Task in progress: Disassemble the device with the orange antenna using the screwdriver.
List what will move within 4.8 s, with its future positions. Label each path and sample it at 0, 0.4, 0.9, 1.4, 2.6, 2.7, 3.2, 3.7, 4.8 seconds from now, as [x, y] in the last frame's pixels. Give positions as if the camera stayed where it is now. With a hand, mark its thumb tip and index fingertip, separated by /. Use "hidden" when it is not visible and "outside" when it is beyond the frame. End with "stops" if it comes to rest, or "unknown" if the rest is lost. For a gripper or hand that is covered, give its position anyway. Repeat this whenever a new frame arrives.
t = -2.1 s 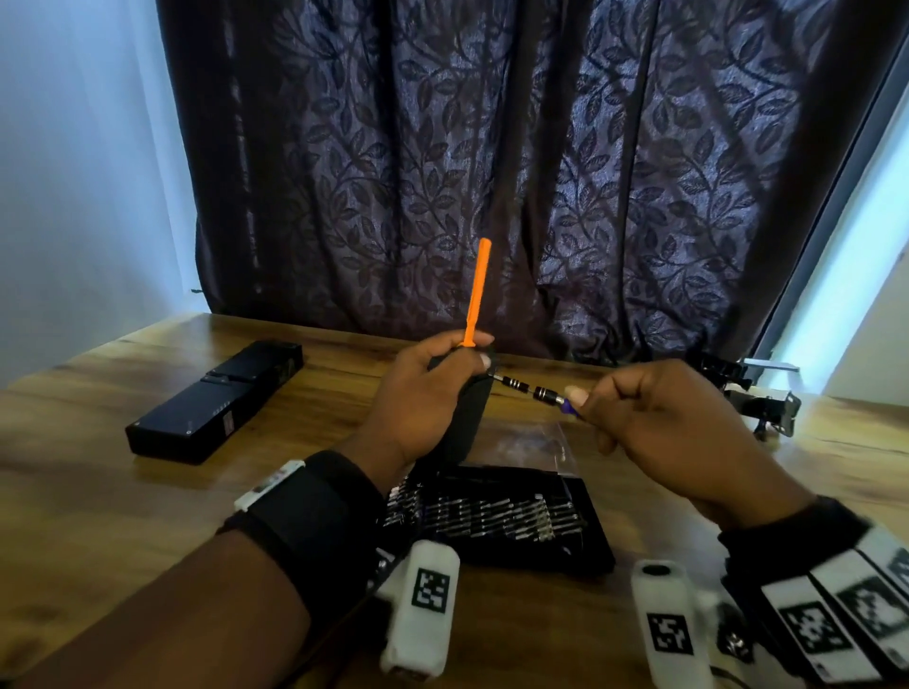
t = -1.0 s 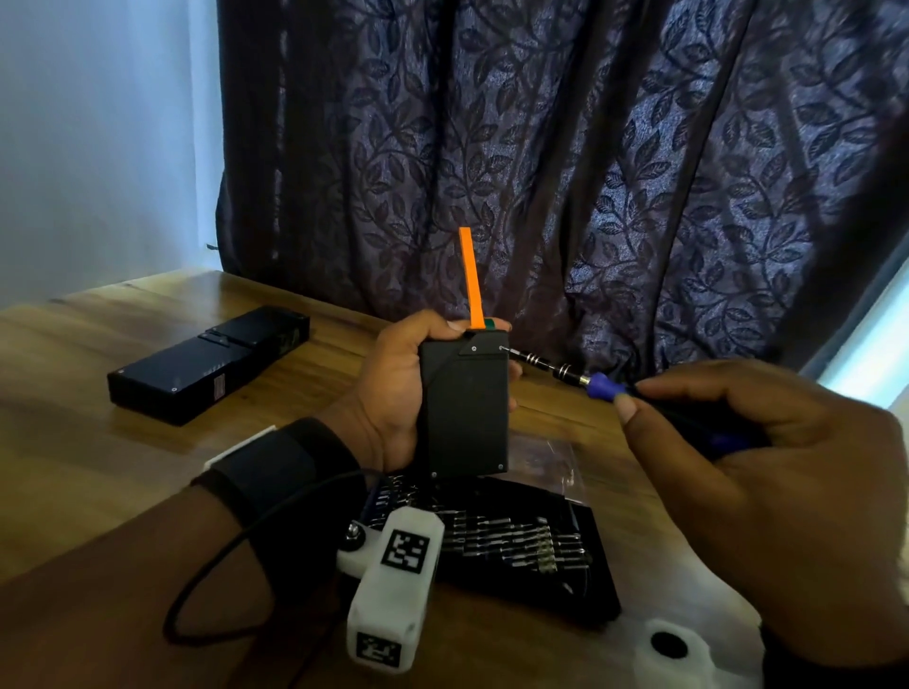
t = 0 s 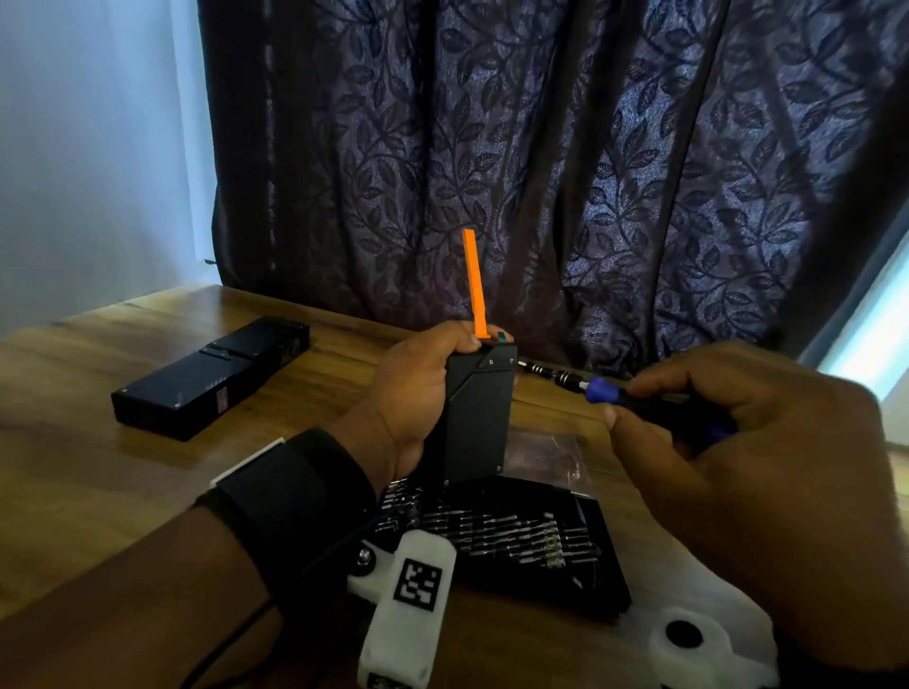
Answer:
black device with orange antenna: hidden [472, 407] [474, 405] [475, 405] [476, 413] [469, 411] [502, 392] [541, 369] [453, 309]
blue and black screwdriver: hidden [606, 384] [609, 386] [614, 386] [603, 420] [590, 419] [579, 396] [602, 385] [559, 421]

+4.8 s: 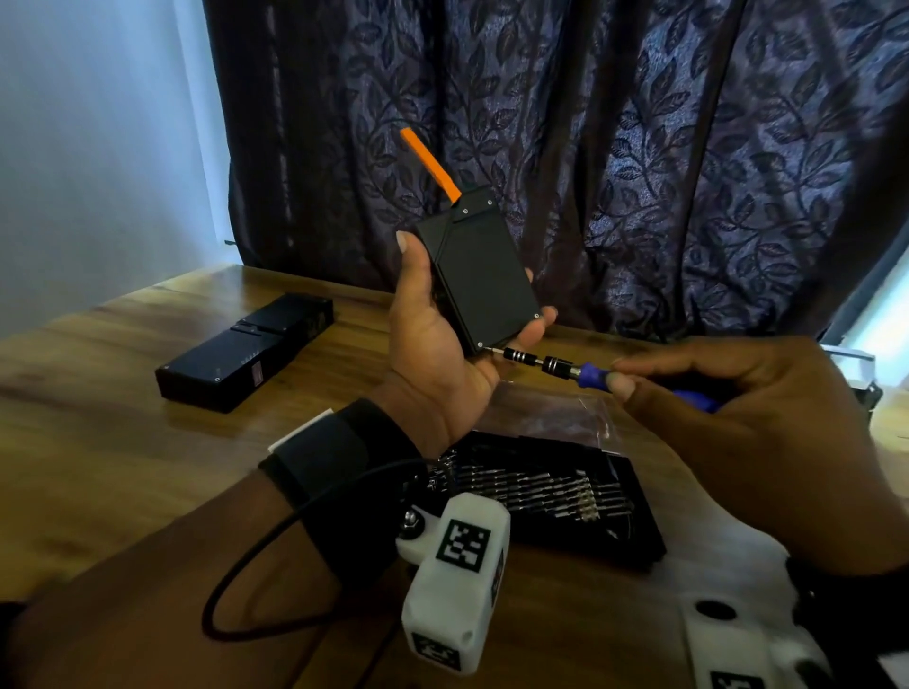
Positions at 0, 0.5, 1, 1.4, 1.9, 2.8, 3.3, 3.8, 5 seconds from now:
black device with orange antenna: [479, 273] [490, 276] [506, 293] [503, 290] [515, 300] [522, 315] stops
blue and black screwdriver: [594, 376] [602, 377] [617, 387] [614, 388] [622, 392] [626, 399] stops
left hand: [407, 238]/[512, 253] [428, 238]/[511, 261] [460, 255]/[522, 275] [460, 253]/[517, 275] [479, 264]/[536, 287] [490, 272]/[524, 291] stops
right hand: [611, 389]/[616, 375] [622, 384]/[618, 373] [628, 415]/[654, 399] [634, 384]/[651, 427] [636, 375]/[662, 422] [622, 422]/[666, 419] [618, 429]/[660, 412] [622, 409]/[653, 427] [618, 431]/[652, 425]

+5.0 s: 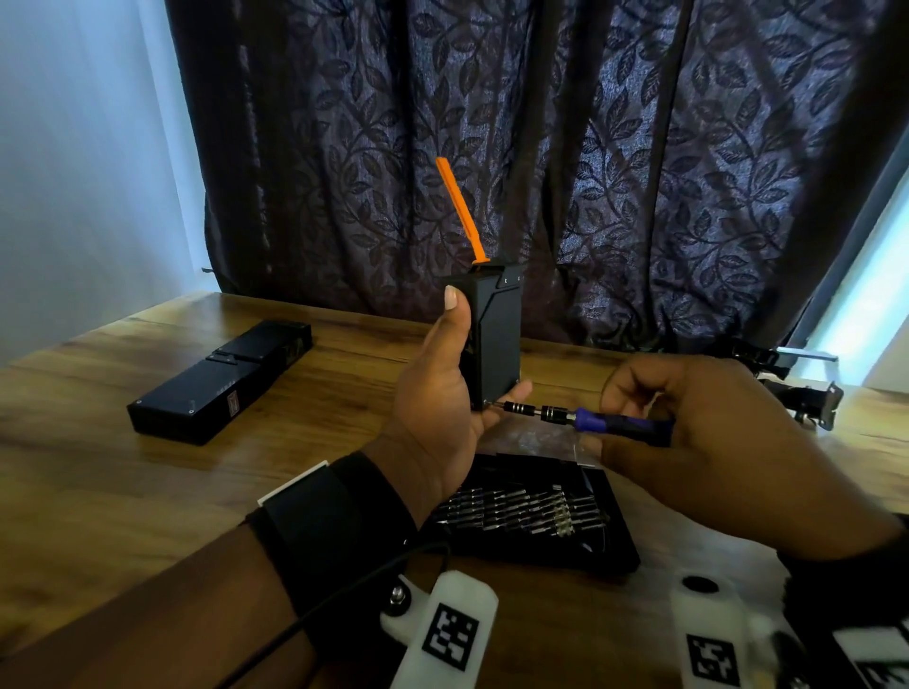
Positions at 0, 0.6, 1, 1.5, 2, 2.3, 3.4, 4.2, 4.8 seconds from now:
black device with orange antenna: [490, 334] [475, 346] [465, 336] [465, 327] [449, 322] [450, 321] [481, 343] stops
blue and black screwdriver: [588, 420] [571, 427] [579, 422] [600, 369] [594, 389] [595, 389] [593, 420] stops
left hand: [455, 297]/[492, 310] [531, 341]/[498, 325] [502, 335]/[486, 324] [508, 336]/[477, 319] [486, 327]/[455, 311] [487, 327]/[454, 312] [518, 357]/[489, 327] stops
right hand: [584, 446]/[616, 439] [578, 424]/[601, 451] [589, 424]/[598, 423] [612, 382]/[610, 368] [604, 401]/[608, 392] [601, 400]/[607, 394] [596, 434]/[608, 436] [595, 414]/[636, 458] [597, 406]/[630, 450]

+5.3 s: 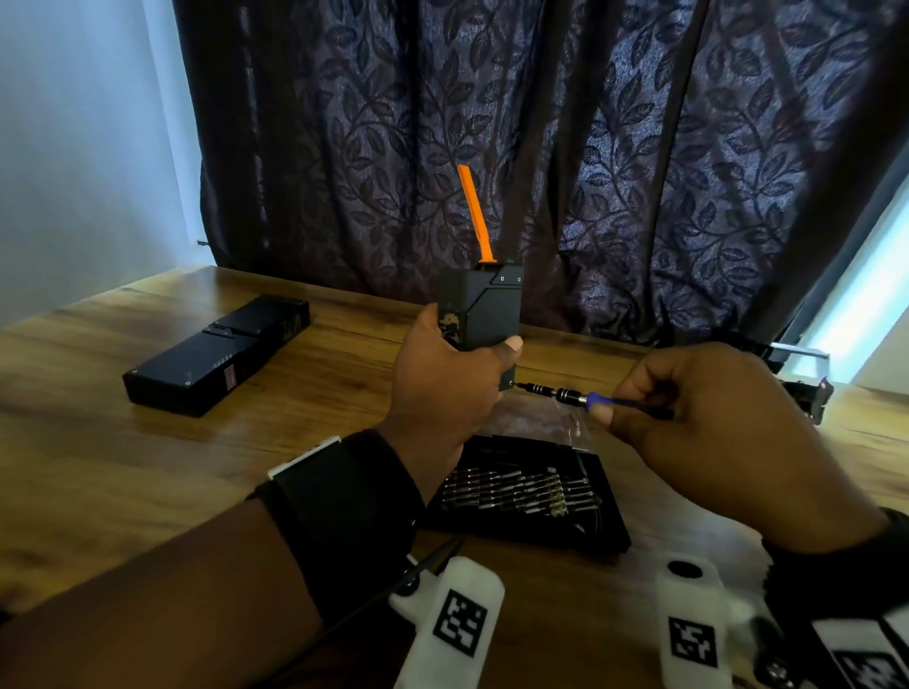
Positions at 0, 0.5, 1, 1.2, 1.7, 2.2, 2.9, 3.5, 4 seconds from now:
black device with orange antenna: [483, 318] [481, 320] [482, 325] [488, 329] [490, 336] [495, 340] [492, 336] [482, 330] [459, 323]
blue and black screwdriver: [596, 402] [597, 404] [594, 406] [599, 404] [598, 412] [591, 418] [589, 422] [577, 422] [578, 408]
left hand: [520, 332]/[489, 301] [520, 335]/[488, 305] [518, 334]/[488, 308] [521, 335]/[491, 308] [520, 343]/[491, 315] [524, 349]/[494, 316] [522, 351]/[494, 320] [500, 350]/[479, 325] [479, 336]/[455, 316]
right hand: [591, 410]/[619, 422] [595, 424]/[627, 417] [589, 431]/[614, 418] [593, 415]/[615, 415] [591, 430]/[619, 417] [593, 402]/[624, 439] [591, 410]/[638, 455] [578, 418]/[613, 454] [584, 411]/[598, 433]

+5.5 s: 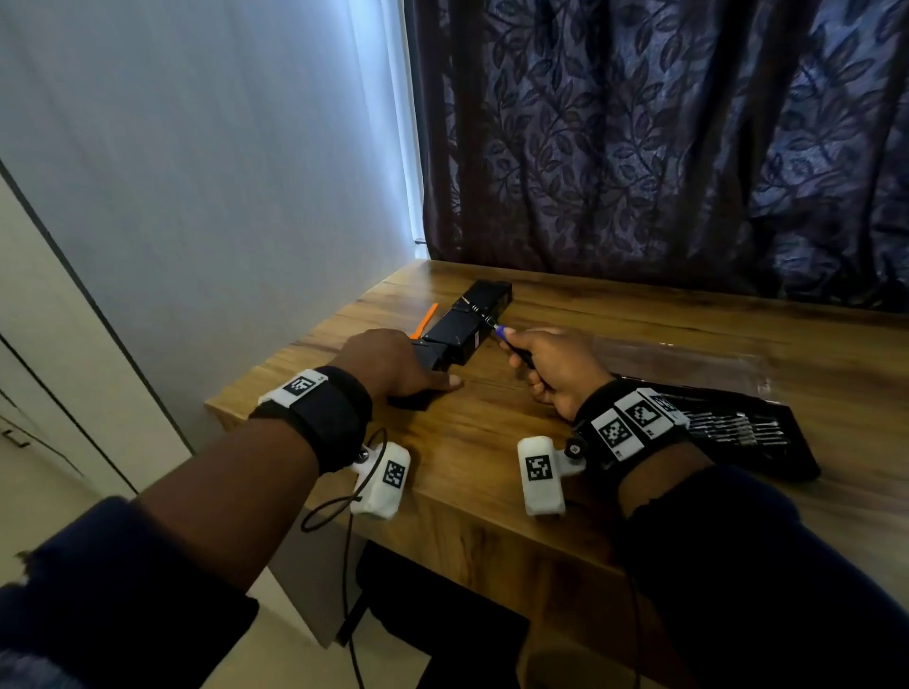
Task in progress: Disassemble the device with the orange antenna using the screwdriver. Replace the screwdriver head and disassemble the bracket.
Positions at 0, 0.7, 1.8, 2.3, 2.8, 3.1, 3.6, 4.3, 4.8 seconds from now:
black device with orange antenna: [425, 362] [442, 381] [436, 394] [427, 370] stops
blue and black screwdriver: [501, 332] [502, 335] [512, 327] [705, 330] [906, 418] [865, 454] [843, 455] [850, 421] [850, 421]
left hand: [463, 380]/[405, 373] [470, 401]/[416, 375] [496, 355]/[451, 324] [684, 327]/[684, 354] [798, 488]/[805, 435] [754, 444]/[791, 439] [828, 460]/[814, 441] outside outside/[877, 314]
right hand: [508, 328]/[502, 344] [509, 331]/[505, 350] [511, 323]/[509, 339] [697, 321]/[676, 345] [877, 422]/[887, 428] [823, 438]/[840, 447] [815, 422]/[828, 437] outside outside

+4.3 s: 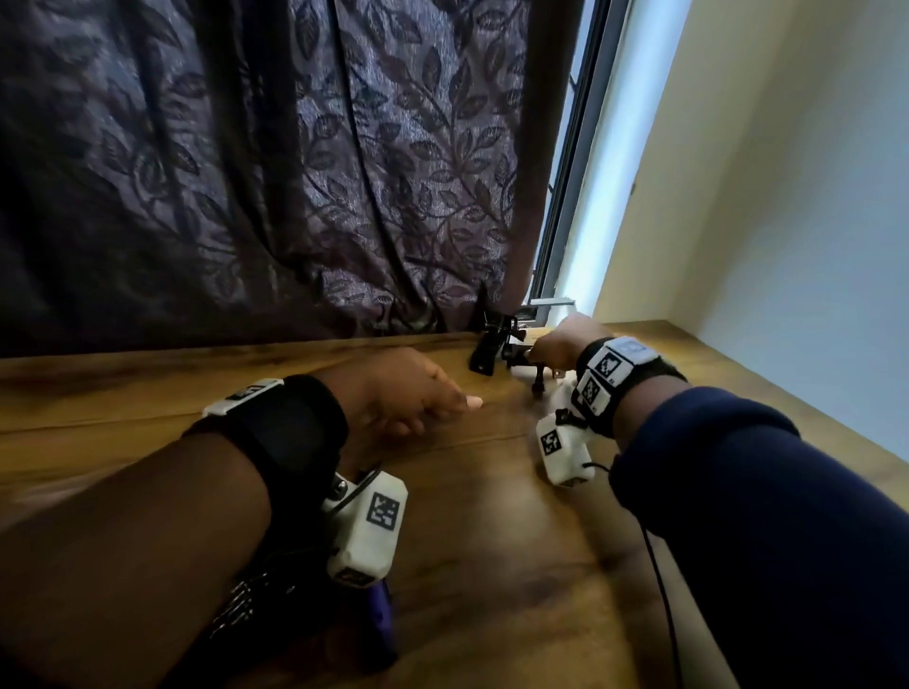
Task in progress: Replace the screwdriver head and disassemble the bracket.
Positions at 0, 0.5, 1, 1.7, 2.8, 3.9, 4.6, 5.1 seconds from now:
black clip bracket with thumbscrew: [533, 361] [482, 361] [223, 412] [225, 429] [176, 394] [235, 417] [408, 428] [350, 428]
left hand: [476, 400]/[459, 403] [375, 376]/[377, 380] [252, 420]/[222, 377] [256, 413]/[269, 409] [257, 460]/[216, 320] [227, 382]/[278, 407] [225, 407]/[235, 413] [119, 484]/[174, 439]
right hand: [529, 350]/[555, 348] [472, 347]/[486, 345] [297, 343]/[278, 415] [313, 351]/[261, 450] [280, 383]/[284, 336] [246, 470]/[282, 412] [410, 462]/[436, 423] [335, 541]/[347, 498]

